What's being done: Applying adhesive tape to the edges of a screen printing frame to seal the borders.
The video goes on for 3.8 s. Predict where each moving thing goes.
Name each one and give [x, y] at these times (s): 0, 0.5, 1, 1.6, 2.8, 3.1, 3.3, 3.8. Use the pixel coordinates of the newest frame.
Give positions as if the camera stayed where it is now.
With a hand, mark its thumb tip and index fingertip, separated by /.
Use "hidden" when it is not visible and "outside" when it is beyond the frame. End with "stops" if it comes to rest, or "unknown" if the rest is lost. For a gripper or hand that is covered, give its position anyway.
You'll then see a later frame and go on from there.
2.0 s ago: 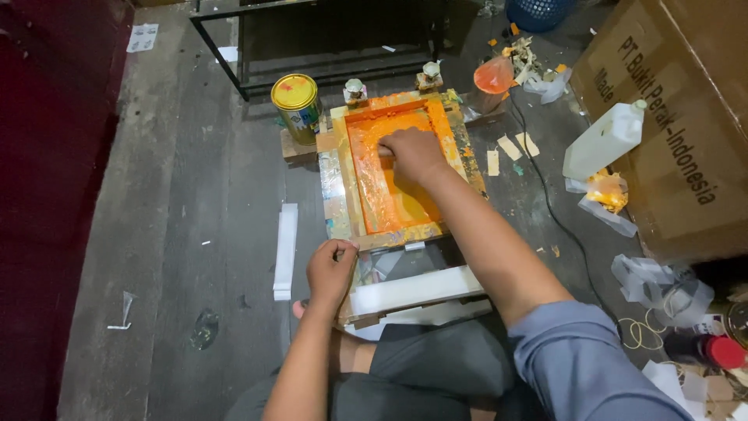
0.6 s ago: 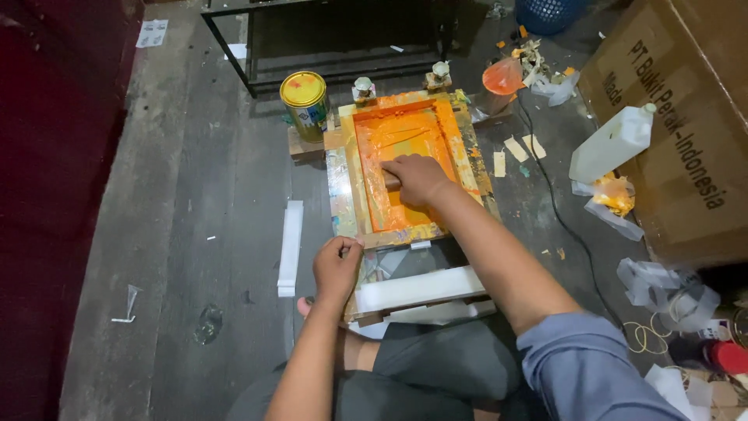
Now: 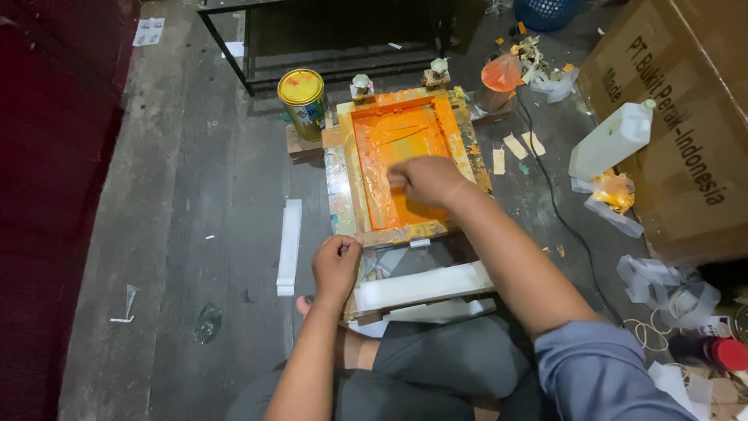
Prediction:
wooden squeegee: [400, 179] [401, 181] [442, 215] [462, 208] stops
left hand: [357, 244]/[358, 249] [358, 244]/[359, 250] [358, 245]/[358, 250] [371, 256]/[359, 249] [372, 256]/[359, 249] [373, 255]/[360, 248] [373, 254]/[359, 248] [369, 249]/[359, 245]
right hand: [411, 185]/[395, 178] [415, 191]/[393, 174] [458, 222]/[429, 199] [473, 218]/[452, 202] [458, 239]/[450, 209] [459, 239]/[450, 208] [459, 238]/[450, 207] [456, 234]/[451, 200]

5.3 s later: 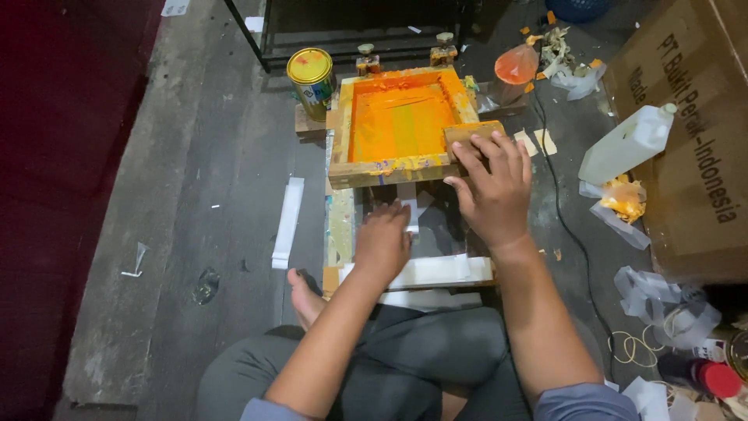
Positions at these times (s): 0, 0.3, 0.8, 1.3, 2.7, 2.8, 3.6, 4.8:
wooden screen printing frame with orange ink: [403, 124] [405, 125] [404, 126] [403, 142] stops
wooden squeegee: [472, 137] [498, 139] [503, 145] [474, 181] [454, 177] stops
translucent plastic strip: [408, 201] [413, 200] [410, 213] [382, 251] [368, 185] [371, 182] [384, 186] [399, 199]
left hand: [407, 236]/[408, 209] [403, 238]/[409, 210] [383, 235]/[391, 222] [330, 248]/[335, 242] [358, 238]/[351, 234] [360, 239]/[353, 235] [366, 243]/[361, 241] [368, 246]/[361, 247]
right hand: [445, 176]/[453, 144] [446, 179]/[453, 147] [445, 183]/[451, 153] [444, 210]/[440, 171] [366, 234]/[371, 231] [368, 230]/[372, 228] [408, 190]/[408, 188] [441, 163]/[440, 157]

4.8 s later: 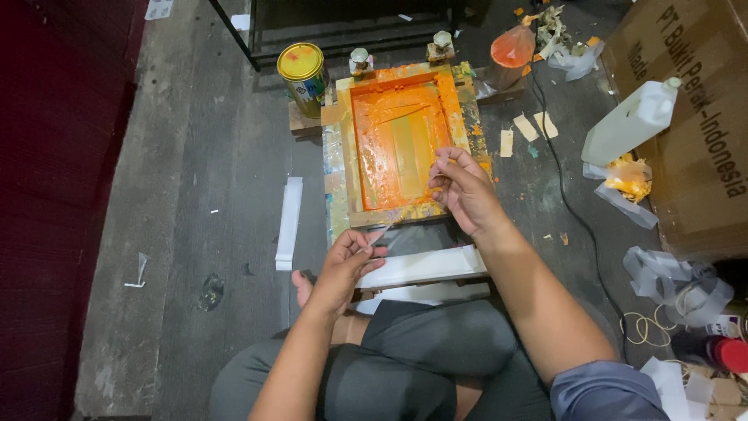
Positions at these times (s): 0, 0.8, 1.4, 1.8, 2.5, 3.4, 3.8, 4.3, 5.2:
translucent plastic strip: [404, 210] [410, 198] [410, 199] [406, 196] [397, 192] [400, 191] [406, 193] [411, 198] [415, 204]
left hand: [371, 248]/[364, 249] [380, 253]/[374, 229] [370, 248]/[370, 228] [368, 246]/[367, 225] [366, 243]/[360, 222] [369, 243]/[363, 222] [371, 245]/[366, 224] [375, 246]/[371, 227] [374, 250]/[374, 230]
right hand: [441, 160]/[440, 154] [446, 171]/[456, 147] [449, 161]/[452, 150] [432, 170]/[433, 161] [375, 233]/[372, 217] [389, 216]/[390, 196] [403, 202]/[405, 185] [426, 182]/[433, 169] [451, 164]/[459, 149]

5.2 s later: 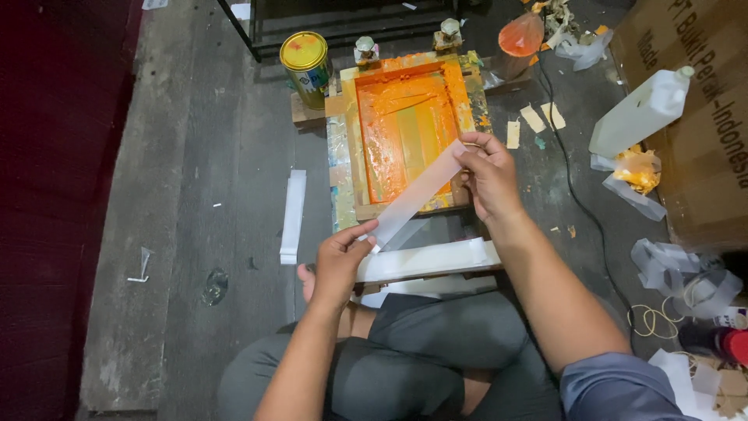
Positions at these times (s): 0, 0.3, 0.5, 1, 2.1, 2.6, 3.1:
translucent plastic strip: [417, 194] [409, 192] [384, 190] [245, 192] [288, 218] [284, 218] [275, 224]
left hand: [376, 241]/[375, 221] [360, 230]/[362, 214] [337, 231]/[342, 217] [224, 242]/[227, 227] [281, 247]/[284, 236] [283, 243]/[279, 232] [280, 220]/[253, 200]
right hand: [455, 153]/[462, 137] [451, 154]/[462, 143] [433, 161]/[437, 152] [279, 155]/[263, 147] [287, 210]/[287, 188] [289, 212]/[286, 185] [307, 237]/[284, 201]

